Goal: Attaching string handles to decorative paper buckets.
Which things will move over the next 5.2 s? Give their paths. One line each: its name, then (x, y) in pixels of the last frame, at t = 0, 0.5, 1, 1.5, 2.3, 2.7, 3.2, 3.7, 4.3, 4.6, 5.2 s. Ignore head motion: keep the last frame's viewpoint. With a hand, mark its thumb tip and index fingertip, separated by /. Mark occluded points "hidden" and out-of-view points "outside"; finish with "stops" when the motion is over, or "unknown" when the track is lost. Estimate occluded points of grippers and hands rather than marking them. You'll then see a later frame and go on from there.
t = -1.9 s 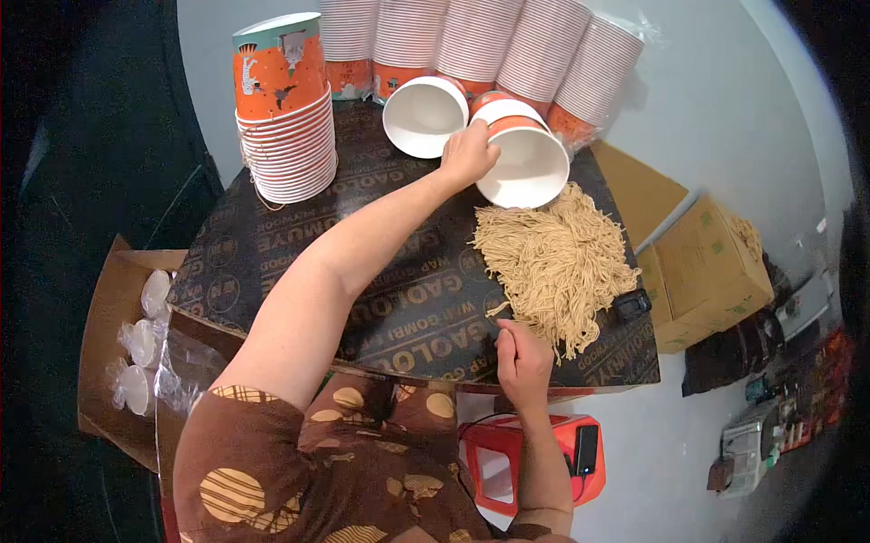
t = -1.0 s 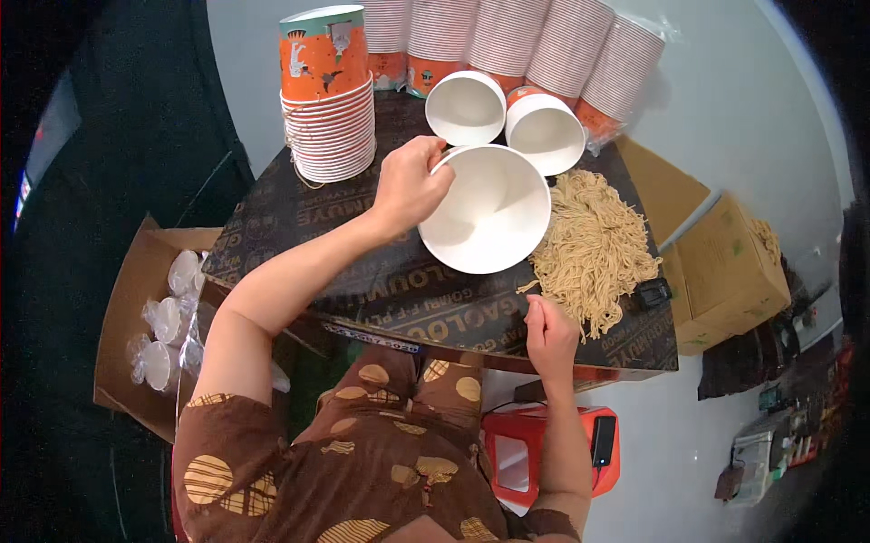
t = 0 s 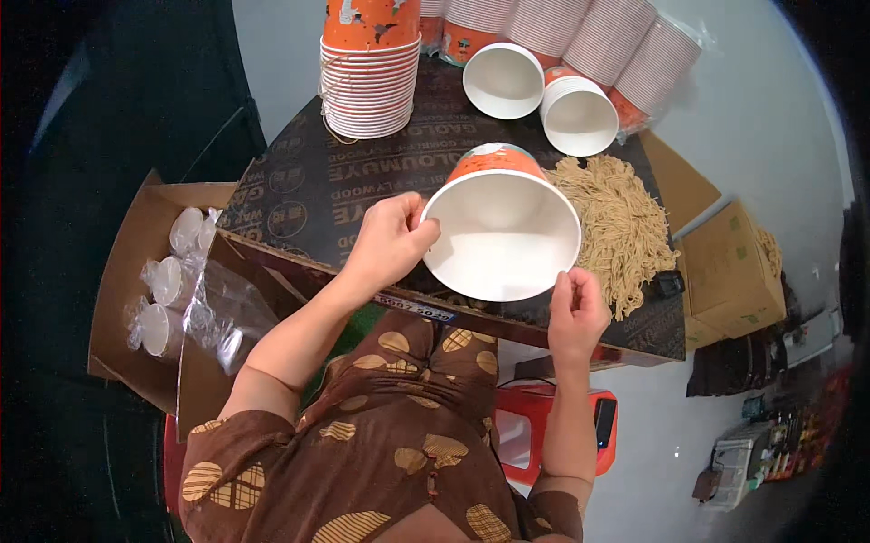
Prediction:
orange Halloween paper bucket: (499, 221) (495, 220) (541, 206) (517, 212) (509, 213) (509, 218) (515, 214) (485, 210) (467, 218) (460, 217) (508, 212)
left hand: (425, 229)/(416, 228) (436, 246)/(451, 235) (498, 293)/(439, 149) (483, 275)/(413, 153) (469, 295)/(393, 152) (470, 298)/(399, 155) (463, 250)/(405, 157) (510, 275)/(520, 265) (507, 280)/(508, 274) (504, 282)/(500, 278) (490, 297)/(492, 293)
right hand: (557, 277)/(562, 279) (570, 282)/(568, 268) (568, 264)/(563, 274) (580, 270)/(563, 273) (573, 269)/(559, 269) (559, 272)/(552, 275) (555, 270)/(550, 281) (534, 273)/(527, 277) (518, 285)/(514, 291) (510, 287)/(509, 294) (553, 265)/(548, 274)

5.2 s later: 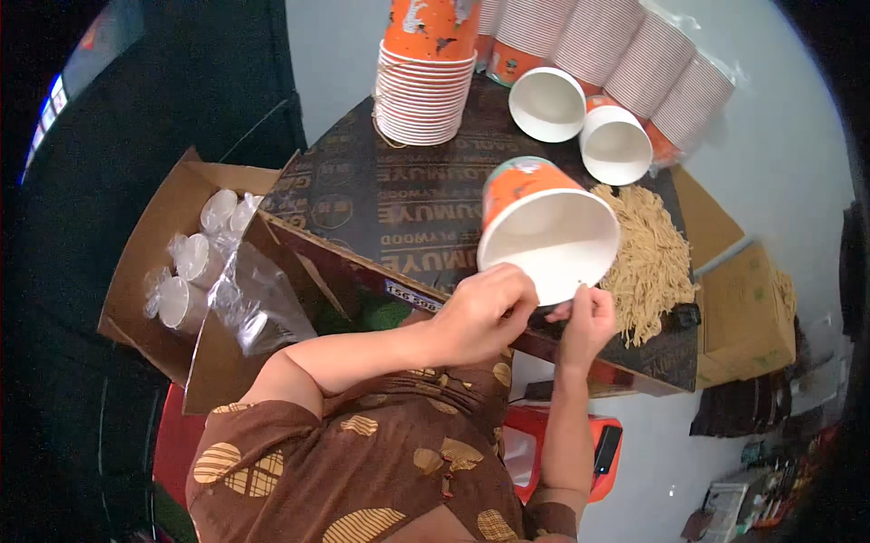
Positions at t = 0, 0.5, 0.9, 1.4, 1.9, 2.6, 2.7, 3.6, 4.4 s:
orange Halloween paper bucket: (546, 231) (566, 229) (542, 229) (530, 231) (528, 231) (505, 225) stops
left hand: (525, 307)/(528, 303) (208, 197)/(206, 201) (206, 191)/(179, 164) (479, 265)/(500, 165) (468, 231)/(501, 184) (448, 249)/(428, 187) (449, 250)/(430, 189) stops
right hand: (583, 285)/(577, 294) (592, 282)/(587, 292) (577, 280)/(572, 288) (599, 307)/(587, 303) (640, 325)/(642, 322) (664, 299)/(665, 298) (666, 297)/(668, 296) (649, 286)/(653, 281) (648, 286)/(649, 282)

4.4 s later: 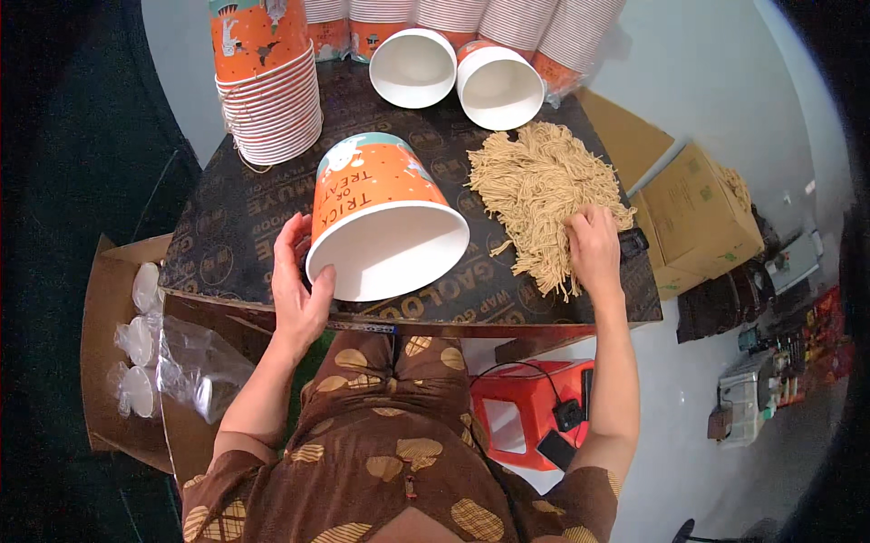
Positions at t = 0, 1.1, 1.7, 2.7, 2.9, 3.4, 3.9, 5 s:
orange Halloween paper bucket: (383, 217) (392, 214) (451, 200) (405, 193) (407, 199) (410, 204) (408, 203) (395, 212)
tan string handle: hidden (478, 315) (505, 264) (464, 292) (462, 288) (458, 288) (455, 287) (441, 262)
left hand: (329, 265)/(296, 215) (350, 264)/(308, 205) (414, 262)/(385, 153) (387, 261)/(402, 260) (385, 271)/(401, 272) (386, 275)/(405, 275) (384, 274)/(405, 269) (395, 308)/(386, 304)
right hand: (572, 227)/(573, 223) (466, 319)/(469, 317) (506, 264)/(507, 261) (466, 298)/(469, 302) (466, 296)/(469, 300) (462, 296)/(465, 300) (460, 293)/(464, 301) (445, 262)/(447, 285)

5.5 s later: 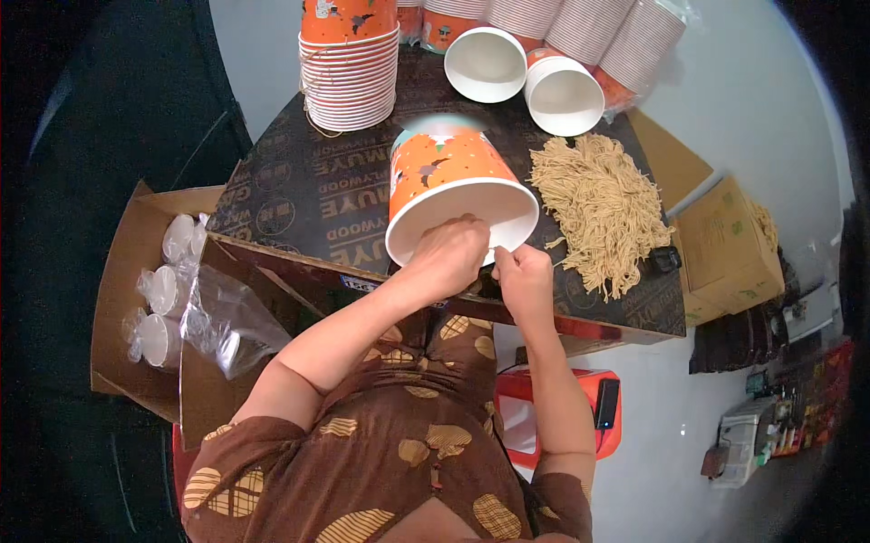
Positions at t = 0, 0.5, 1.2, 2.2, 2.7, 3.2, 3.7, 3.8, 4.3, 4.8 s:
orange Halloween paper bucket: (458, 194) (469, 197) (487, 198) (489, 201) (488, 203) (488, 202) (484, 201) (484, 200) (480, 196) (476, 201)
tan string handle: (526, 263) (557, 281) (562, 276) (561, 298) (472, 299) (456, 307) (457, 298) (456, 298) (424, 315) (438, 310)
left hand: (477, 245)/(474, 243) (483, 257)/(475, 256) (502, 257)/(492, 269) (498, 264)/(490, 272) (494, 268)/(491, 270) (497, 264)/(494, 269) (490, 273)/(490, 273) (489, 274)/(490, 273) (491, 265)/(492, 263) (483, 278)/(482, 267)
right hand: (498, 249)/(499, 269) (506, 284)/(506, 271) (514, 274)/(514, 269) (500, 309)/(505, 288) (514, 280)/(518, 267) (508, 272)/(511, 272) (517, 273)/(520, 267) (516, 269)/(519, 263) (515, 265)/(518, 256) (512, 273)/(512, 259)

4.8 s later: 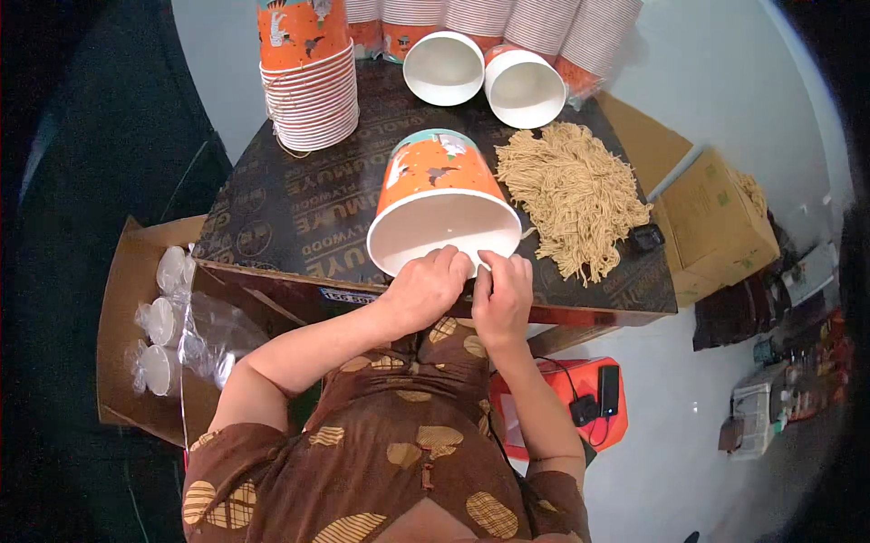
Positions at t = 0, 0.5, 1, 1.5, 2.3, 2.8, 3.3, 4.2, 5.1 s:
tan string handle: (417, 313) (430, 307) (443, 301) (467, 285) (468, 287) (443, 307) (458, 303) (484, 285) (485, 277)
left hand: (459, 277)/(456, 266) (454, 279)/(455, 268) (456, 268)/(453, 264) (458, 262)/(453, 260) (457, 258)/(454, 260) (461, 259)/(451, 261) (476, 266)/(464, 275) (478, 264)/(464, 280) (469, 266)/(468, 266)
right hand: (487, 269)/(485, 256) (473, 273)/(468, 254) (475, 275)/(476, 268) (476, 295)/(478, 293) (475, 300)/(479, 301) (484, 298)/(486, 292) (490, 292)/(491, 286) (501, 282)/(502, 280) (504, 283)/(503, 280)

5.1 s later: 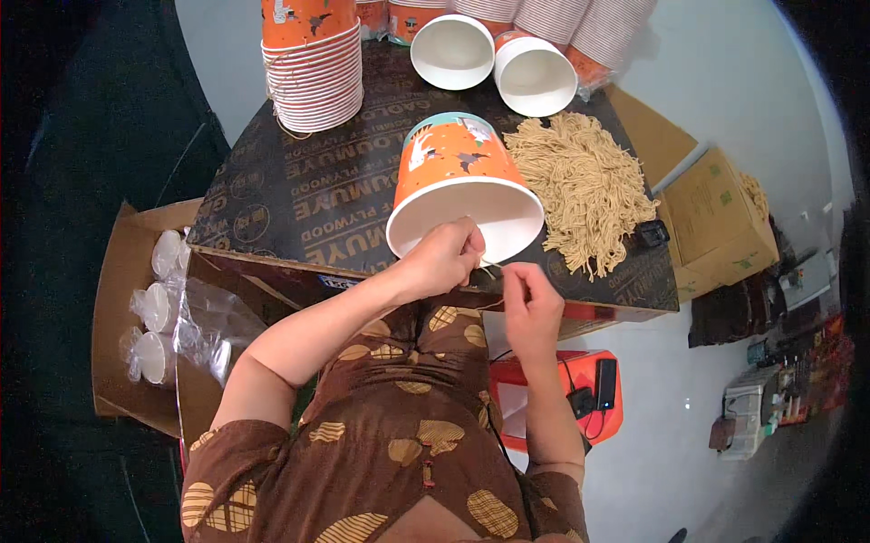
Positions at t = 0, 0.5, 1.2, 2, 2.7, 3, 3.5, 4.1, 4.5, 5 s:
tan string handle: (491, 267) (490, 275) (473, 292) (477, 273) (473, 258) (473, 255) (472, 259) (471, 262) (472, 297) (472, 298)
right hand: (510, 275)/(509, 271) (492, 282)/(506, 278) (491, 260)/(493, 260) (485, 268)/(492, 263) (482, 259)/(485, 263) (479, 258)/(484, 258) (476, 258)/(483, 258) (477, 262)/(479, 260) (484, 255)/(485, 257) (485, 259)/(488, 261)

